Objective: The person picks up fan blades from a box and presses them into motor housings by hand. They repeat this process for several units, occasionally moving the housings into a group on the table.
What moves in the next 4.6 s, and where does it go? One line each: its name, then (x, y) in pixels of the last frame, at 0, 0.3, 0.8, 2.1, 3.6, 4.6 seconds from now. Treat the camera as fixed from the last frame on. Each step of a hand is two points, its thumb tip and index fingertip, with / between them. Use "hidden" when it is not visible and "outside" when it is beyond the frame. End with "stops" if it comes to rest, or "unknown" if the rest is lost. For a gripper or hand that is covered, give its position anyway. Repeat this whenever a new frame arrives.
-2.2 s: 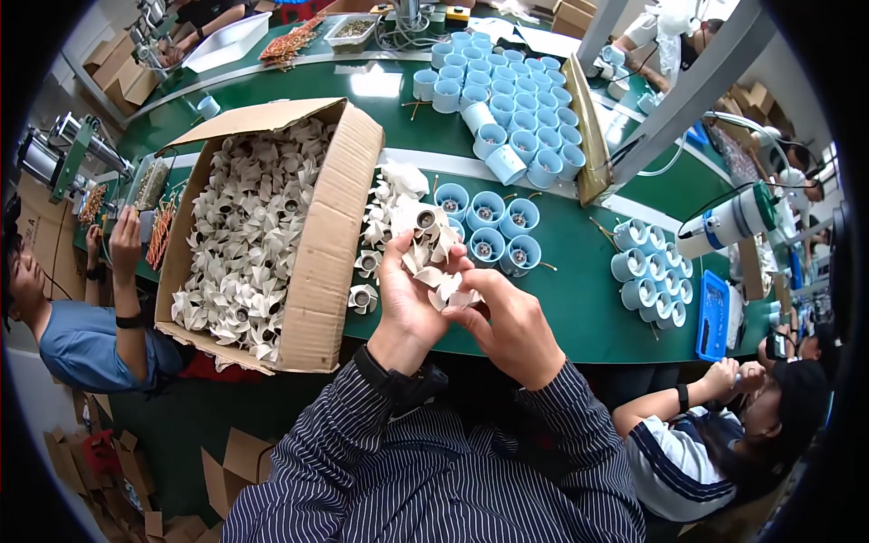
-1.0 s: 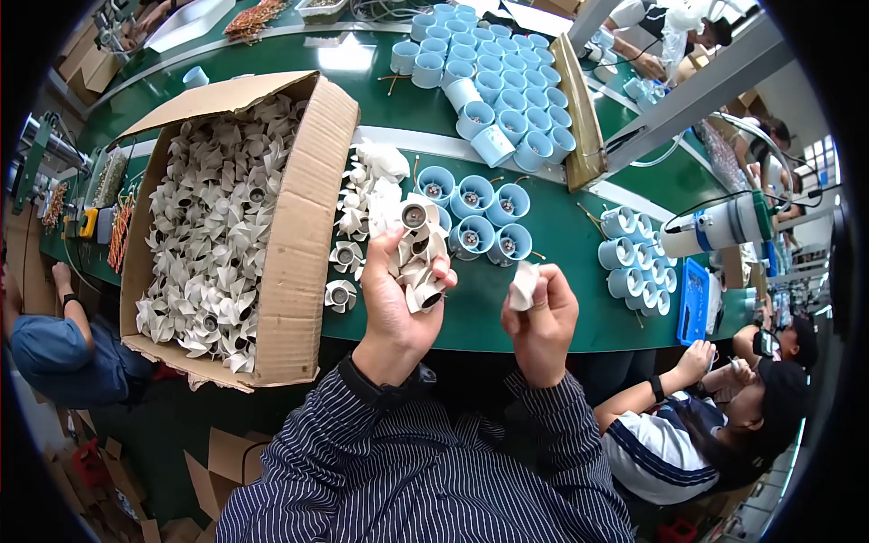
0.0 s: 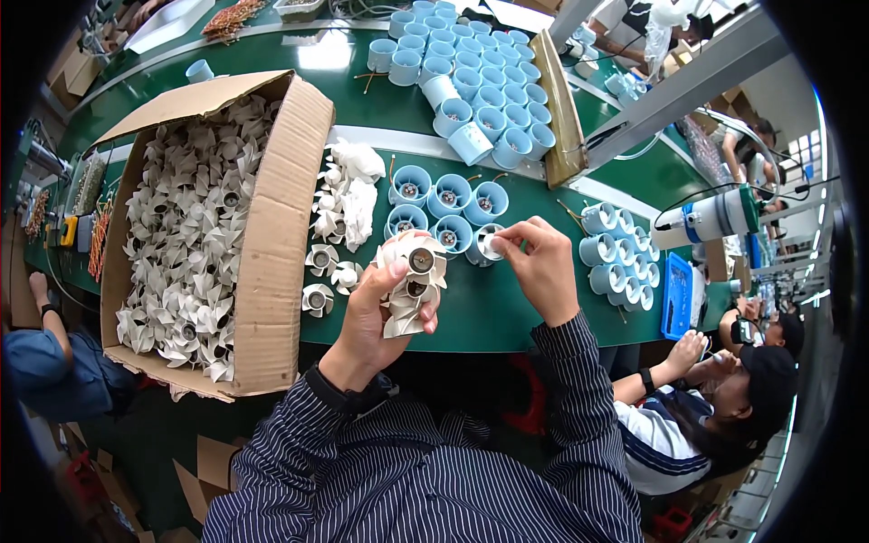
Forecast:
bunch of white fan blades: (411, 281) (423, 280) (430, 285) (412, 299) (391, 298) (387, 300)
white fan blade: hidden hidden (446, 266) (457, 239) hidden hidden
left hand: (394, 256)/(426, 235) (405, 254)/(438, 238) (421, 265)/(448, 249) (410, 275)/(428, 256) (363, 266)/(411, 254) (359, 265)/(407, 254)
right hand: (499, 238)/(506, 236) (498, 242)/(506, 240) (475, 283)/(472, 272) (466, 232)/(469, 226) (426, 217)/(432, 212) (418, 222)/(420, 220)

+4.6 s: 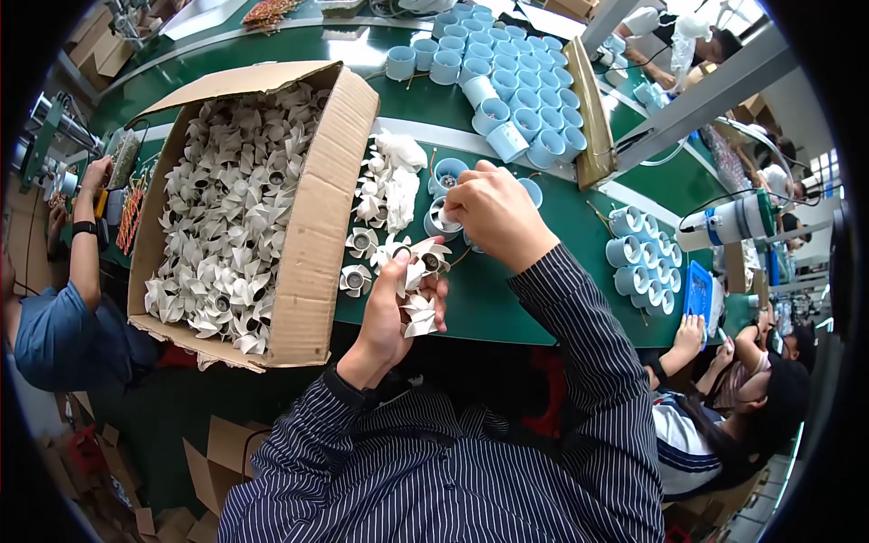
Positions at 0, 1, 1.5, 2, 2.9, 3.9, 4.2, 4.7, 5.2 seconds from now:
bunch of white fan blades: (421, 285) (425, 288) (433, 311) (435, 311) (404, 319) (415, 309) (424, 306) (426, 306) (434, 296)
white fan blade: hidden hidden (477, 263) (526, 198) stops
left hand: (397, 249)/(442, 243) (402, 250)/(446, 246) (432, 262)/(474, 280) (456, 290)/(466, 284) (413, 294)/(421, 279) (423, 293)/(428, 271) (437, 296)/(441, 272) (439, 297)/(442, 274) (455, 298)/(451, 269)
right hand: (454, 213)/(456, 212) (454, 226)/(461, 220) (503, 262)/(499, 248) (537, 196)/(541, 192) (413, 250)/(423, 248) (509, 181)/(513, 177) (512, 187)/(517, 182) (507, 188)/(510, 183) (495, 188)/(499, 182)

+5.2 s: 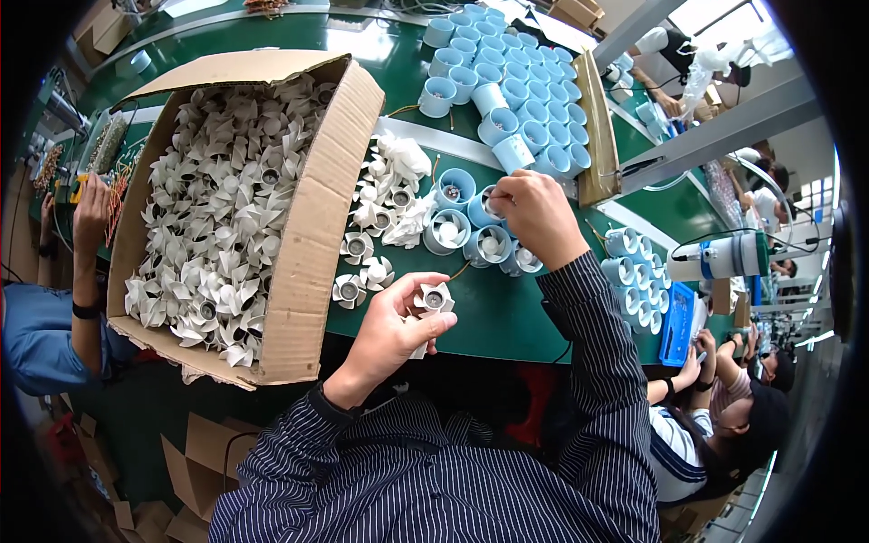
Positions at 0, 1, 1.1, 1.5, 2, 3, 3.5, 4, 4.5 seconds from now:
bunch of white fan blades: (429, 312) (423, 305) (422, 296) (415, 290) (403, 295) (430, 306) (460, 305) (489, 304) (517, 303)
white fan blade: (525, 257) (525, 257) (525, 257) (525, 257) (525, 257) (525, 257) (525, 257) (597, 326) (616, 330)
white fan blade: (490, 246) (490, 246) (490, 246) (490, 246) (525, 260) (582, 283) (615, 299) stops
white fan blade: (448, 231) (448, 231) (448, 231) (448, 231) (501, 238) (579, 251) (569, 241) (574, 238) (613, 254)
white fan blade: (492, 205) hidden hidden hidden hidden hidden (631, 272) stops
white fan blade: (433, 299) (459, 189) (459, 187) (457, 190) (504, 198) (584, 217) (627, 238) stops
light blue motor housing: (523, 259) (523, 259) (523, 259) (523, 259) (547, 282) (579, 313) (583, 310) (588, 323) (615, 330)
light blue motor housing: (487, 247) (487, 247) (487, 247) (487, 247) (522, 260) (580, 284) (612, 299) stops
light blue motor housing: (445, 232) (445, 232) (445, 232) (445, 232) (449, 233) (578, 251) (570, 242) (573, 239) (607, 253)
light blue motor housing: hidden hidden hidden hidden (534, 215) (604, 273) (635, 301) stops
light blue motor housing: (454, 190) (454, 190) (454, 190) (454, 190) (456, 193) (582, 219) (624, 238) stops
crumpled white tissue: (410, 221) (410, 221) (410, 221) (410, 221) (418, 228) (485, 236) (566, 195) (583, 203) (600, 268)
left hand: (452, 317)/(447, 284) (431, 257)/(418, 230) (428, 248)/(413, 221) (416, 241)/(413, 223) (405, 246)/(399, 226) (448, 261)/(442, 240) (551, 240)/(535, 196) (560, 253)/(551, 206) (552, 278)/(545, 247)
right hand: (497, 203)/(500, 197) (474, 183)/(478, 180) (472, 184)/(475, 182) (464, 189)/(470, 186) (464, 218)/(467, 208) (588, 273)/(591, 261) (590, 342)/(621, 321) (568, 332)/(604, 314) (587, 342)/(614, 324)

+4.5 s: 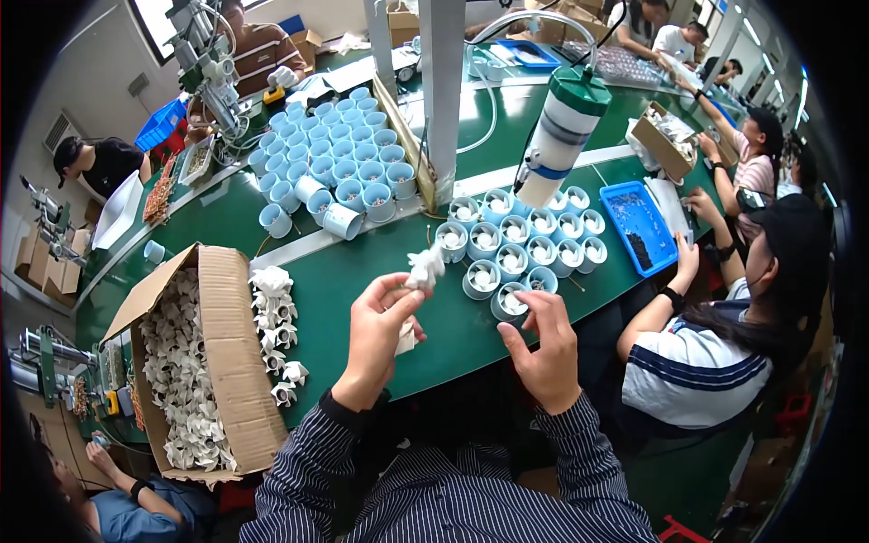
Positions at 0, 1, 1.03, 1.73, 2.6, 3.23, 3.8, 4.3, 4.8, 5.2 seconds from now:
bunch of white fan blades: (405, 337) (356, 404) (362, 406) (355, 427) (340, 414) stops
crumpled white tissue: (425, 267) (369, 361) (374, 359) (346, 348) hidden hidden hidden hidden hidden hidden
light blue motor housing: (341, 221) (341, 221) (341, 221) (341, 221) (328, 226) (337, 233) (360, 262) stops
light blue motor housing: hidden hidden hidden hidden hidden hidden (356, 235) (362, 238) (339, 210) hidden
light blue motor housing: hidden hidden hidden hidden hidden hidden hidden hidden (280, 196) (266, 186)
left hand: (416, 299)/(407, 273) (353, 365)/(362, 365) (364, 364)/(372, 367) (350, 384)/(360, 383) (350, 396)/(353, 390) stops
right hand: (494, 329)/(511, 295) (370, 364)/(373, 358) (371, 362)/(380, 357) (336, 337)/(345, 327) (361, 237)/(351, 224) (366, 207)/(350, 193) (373, 222)/(363, 213) (369, 218)/(370, 218) (356, 195)/(347, 187) (342, 182)/(335, 174)

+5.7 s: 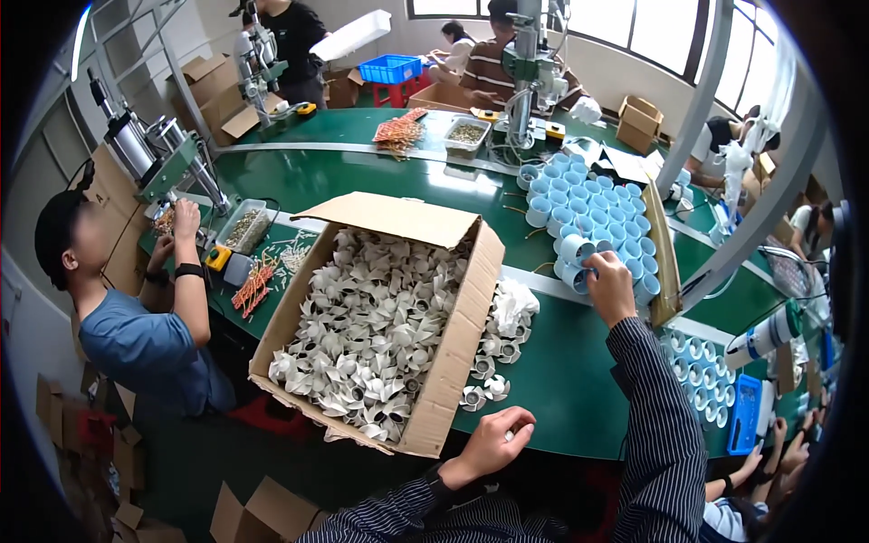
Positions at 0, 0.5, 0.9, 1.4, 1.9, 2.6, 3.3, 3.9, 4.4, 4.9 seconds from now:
light blue motor housing: hidden hidden hidden (611, 301) (569, 347) stops
light blue motor housing: (574, 250) (567, 261) (591, 254) (600, 280) (571, 288) (571, 288) (564, 294) (545, 334) stops
light blue motor housing: hidden hidden hidden (600, 251) (608, 293) (580, 290) stops
right hand: (593, 273)/(590, 265) (584, 273)/(579, 266) (605, 271)/(603, 260) (611, 269)/(610, 254) (619, 299)/(611, 290) (609, 287)/(607, 278) (561, 298)/(570, 281) (597, 288)/(597, 288) stops

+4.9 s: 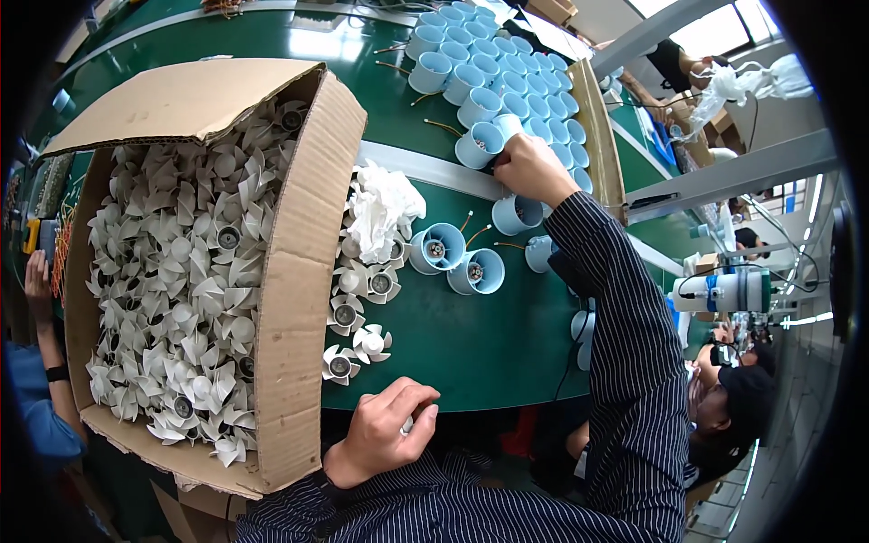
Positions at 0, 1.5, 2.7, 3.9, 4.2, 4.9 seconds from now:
light blue motor housing: (540, 254) (540, 254) (541, 260) (473, 342) stops
light blue motor housing: (475, 271) (475, 271) (475, 271) (478, 387) (466, 387) (474, 387)
light blue motor housing: (436, 248) (436, 248) (436, 248) (444, 389) (427, 390) (428, 388)
light blue motor housing: (516, 213) (511, 221) (486, 307) (443, 345) (429, 341) (428, 341)
left hand: (428, 407)/(433, 398) (426, 397)/(429, 389) (457, 390)/(405, 312) (443, 414)/(443, 320) (440, 415)/(422, 320) (426, 413)/(401, 340)
right hand: (500, 169)/(503, 168) (501, 235)/(501, 194) (537, 262)/(547, 233) (474, 340)/(467, 315) (469, 337)/(464, 308) (551, 173)/(561, 159)

